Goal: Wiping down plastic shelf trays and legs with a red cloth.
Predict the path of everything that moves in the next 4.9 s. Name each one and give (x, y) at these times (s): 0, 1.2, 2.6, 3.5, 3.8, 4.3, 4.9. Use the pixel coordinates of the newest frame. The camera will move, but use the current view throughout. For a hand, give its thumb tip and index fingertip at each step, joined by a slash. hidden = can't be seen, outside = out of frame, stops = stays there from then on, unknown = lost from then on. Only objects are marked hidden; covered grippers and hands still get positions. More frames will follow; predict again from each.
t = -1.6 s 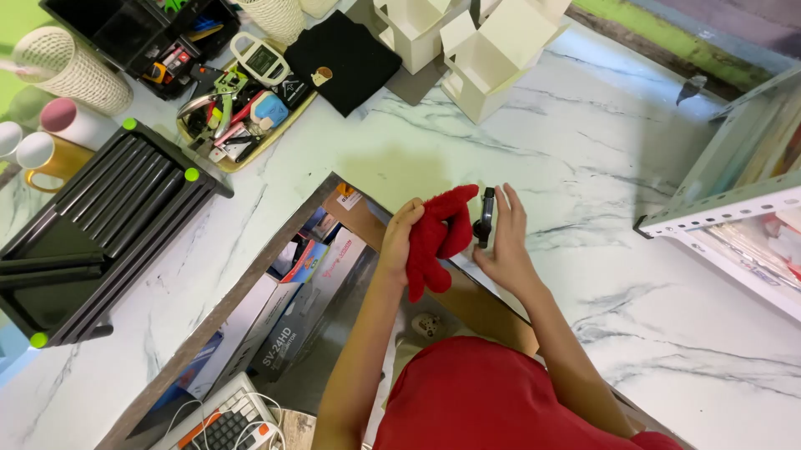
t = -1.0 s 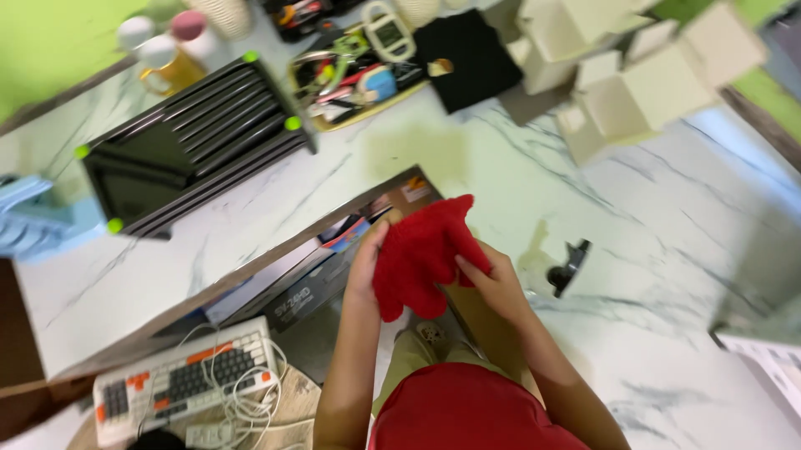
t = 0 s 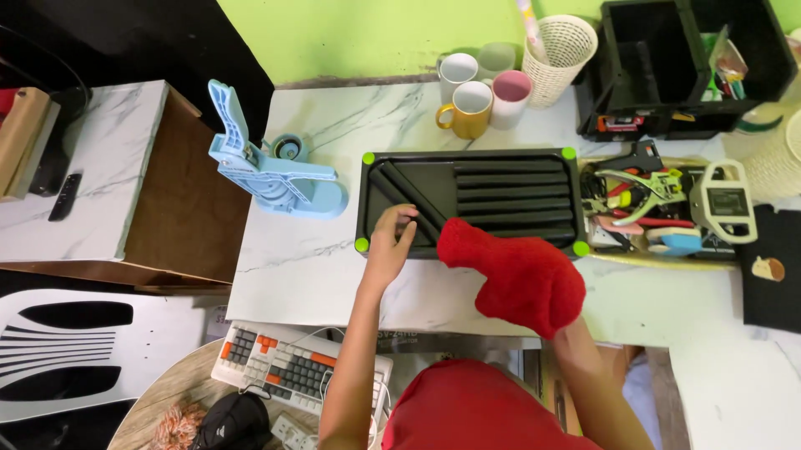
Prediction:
red cloth: (519, 278) (493, 210) (539, 232) (461, 257) (425, 276) (418, 262) (470, 241)
black plastic shelf leg: (400, 206) (503, 194) (566, 165) (387, 231) (313, 268) (340, 258) (341, 255)
left hand: (414, 225)/(412, 212) (499, 236)/(490, 199) (510, 210)/(491, 186) (391, 230)/(402, 221) (314, 265)/(318, 262) (349, 266)/(328, 258) (429, 203)/(401, 189)
right hand: (514, 270)/(494, 249) (502, 197)/(511, 169) (537, 204)/(526, 189) (458, 240)/(449, 230) (426, 259)/(416, 250) (419, 247)/(402, 246) (496, 213)/(478, 205)

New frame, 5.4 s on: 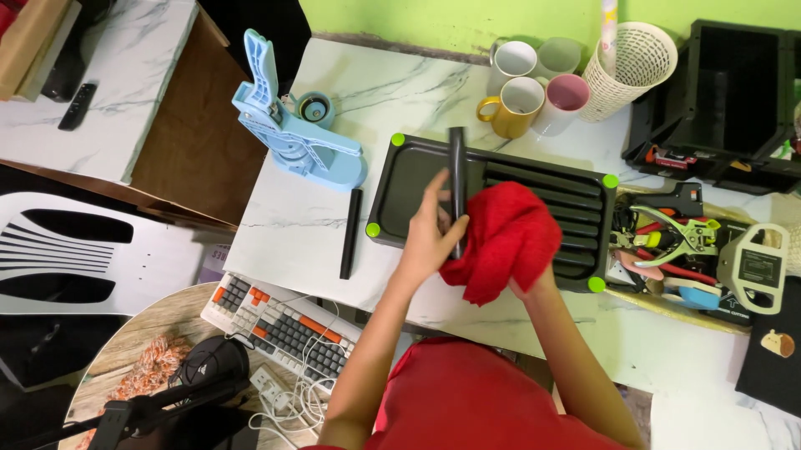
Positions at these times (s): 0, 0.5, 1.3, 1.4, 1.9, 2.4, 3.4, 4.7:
red cloth: (504, 238) (522, 204) (542, 231) (543, 232) (510, 230) (528, 224) (463, 275) (472, 274)
black plastic shelf leg: (457, 191) (500, 228) (517, 233) (519, 233) (524, 192) (524, 219) (427, 210) (358, 228)
left hand: (463, 221)/(442, 172) (500, 271)/(483, 225) (501, 269)/(488, 249) (499, 266)/(489, 264) (502, 260)/(486, 251) (500, 280)/(486, 256) (435, 266)/(427, 235) (364, 226)/(355, 206)
right hand: (525, 217)/(505, 202) (554, 169)/(544, 155) (586, 194)/(551, 179) (593, 196)/(552, 179) (523, 205)/(516, 196) (563, 185)/(548, 175) (439, 265)/(436, 239) (483, 260)/(470, 247)

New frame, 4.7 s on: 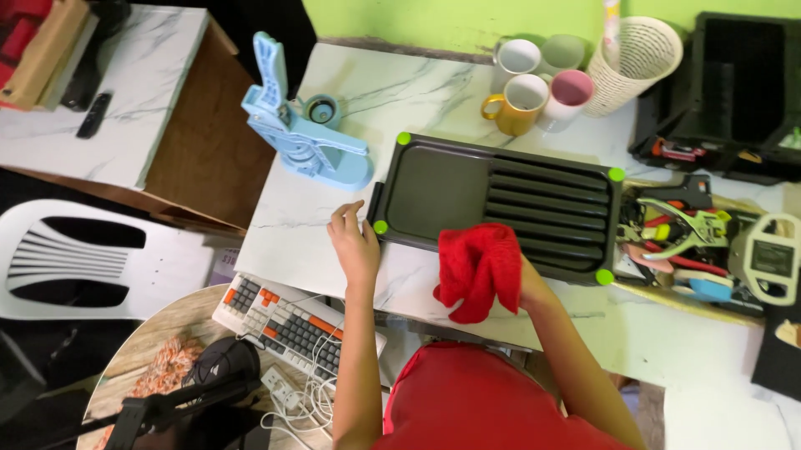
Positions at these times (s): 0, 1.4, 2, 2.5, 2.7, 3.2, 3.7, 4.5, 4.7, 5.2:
red cloth: (478, 267) (607, 231) (586, 223) (598, 242) (606, 244) (534, 265) (465, 270) (420, 264) stops
black plastic shelf leg: (547, 249) (580, 245) (571, 239) (609, 236) (609, 236) (553, 197) (419, 218) (345, 231) (350, 220) (346, 201)
left hand: (370, 221)/(362, 203) (571, 271)/(569, 266) (542, 253)/(555, 262) (560, 301)/(551, 255) (562, 306)/(545, 260) (522, 282)/(500, 232) (450, 249)/(435, 231) (337, 237)/(347, 228) (352, 223)/(355, 217) (348, 223)/(361, 203)
right hand: (488, 253)/(475, 241) (670, 196)/(644, 180) (630, 203)/(612, 181) (635, 210)/(615, 201) (645, 209)/(614, 209) (537, 243)/(530, 222) (456, 244)/(445, 232) (424, 245)/(423, 249) (426, 242)/(425, 245) (428, 243)/(426, 241)

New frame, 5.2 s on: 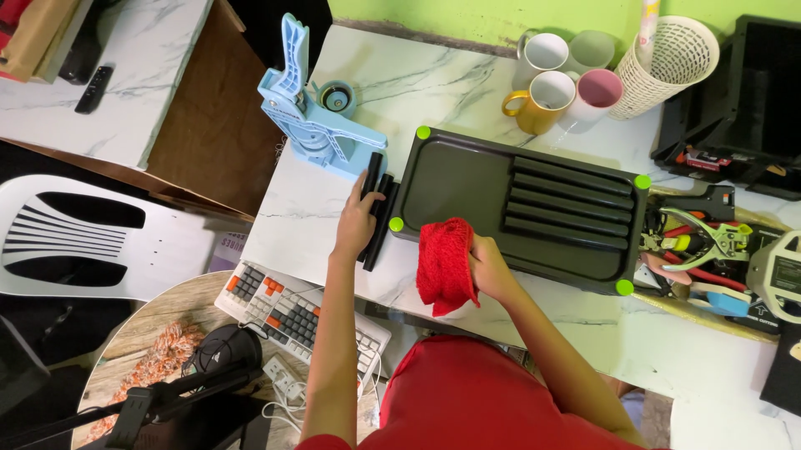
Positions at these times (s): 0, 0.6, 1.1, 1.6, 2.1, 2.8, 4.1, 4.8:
red cloth: (447, 264) (500, 252) (634, 270) (609, 270) (622, 231) (589, 260) (476, 287) (495, 281)
black plastic shelf leg: (367, 196) (373, 205) (378, 212) stops
black plastic shelf leg: (564, 235) (564, 235) (577, 233) (608, 246) (586, 255) (587, 236) (410, 261) (364, 204)
left hand: (367, 219)/(382, 199) (392, 186)/(397, 172) (535, 239)/(542, 218) (584, 278)/(570, 267) (565, 284)/(582, 306) (573, 299)/(558, 287) (341, 266)/(354, 243) (356, 235)/(343, 220)
right hand: (454, 247)/(451, 245) (527, 231)/(510, 219) (633, 249)/(611, 231) (630, 243)/(617, 236) (673, 193)/(650, 179) (617, 227)/(599, 215) (460, 281)/(452, 268) (487, 280)/(472, 265)

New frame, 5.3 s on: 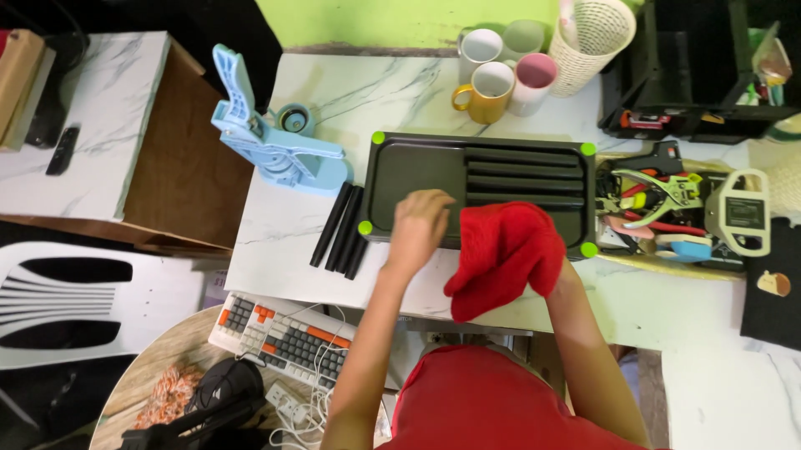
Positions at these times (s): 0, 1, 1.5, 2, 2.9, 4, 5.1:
red cloth: (504, 255) (564, 230) (594, 247) (537, 290) (476, 263) (401, 227) (405, 231)
black plastic shelf leg: (524, 200) (584, 215) (526, 226) (525, 249) (479, 236) (312, 217) (317, 228)
left hand: (444, 215)/(449, 201) (556, 260)/(543, 248) (483, 215)/(485, 206) (521, 224)/(517, 225) (475, 284)/(456, 267) (301, 242)/(290, 235) (368, 243)/(320, 216)
right hand: (502, 235)/(487, 224) (610, 202)/(596, 189) (591, 228)/(561, 222) (532, 281)/(512, 257) (490, 226)/(478, 214) (416, 209)/(412, 197) (419, 213)/(419, 198)

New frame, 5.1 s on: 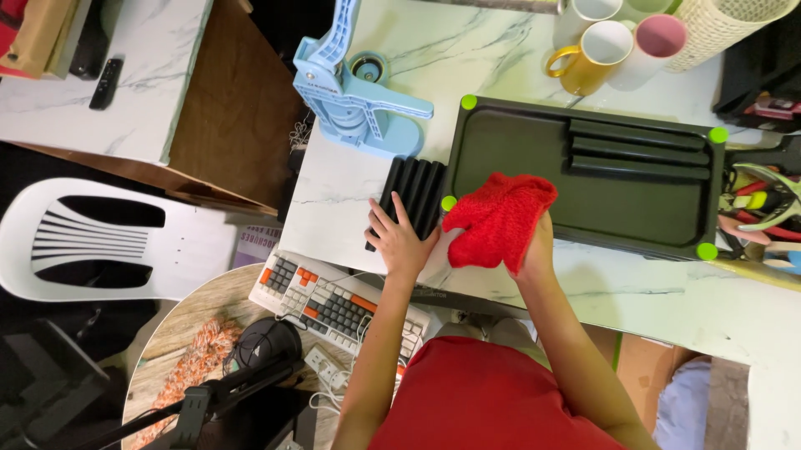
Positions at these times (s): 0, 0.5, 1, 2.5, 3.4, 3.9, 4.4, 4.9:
red cloth: (499, 220) (509, 227) (527, 230) (622, 240) (617, 246) (580, 273) (512, 285) (472, 284)
black plastic shelf leg: (640, 169) (640, 169) (640, 169) (625, 236) (608, 246) (578, 258) (506, 273) (416, 241)
left hand: (439, 226)/(394, 192) (439, 222)/(396, 184) (448, 235)/(392, 180) (616, 277)/(606, 252) (579, 286)/(575, 279) (555, 267)/(546, 265) (484, 250)/(486, 237) (381, 225)/(385, 213)
right hand: (521, 203)/(519, 186) (528, 210)/(527, 194) (557, 211)/(545, 195) (666, 225)/(651, 211) (654, 231)/(639, 212) (604, 233)/(577, 218) (502, 281)/(483, 269) (452, 280)/(431, 267)

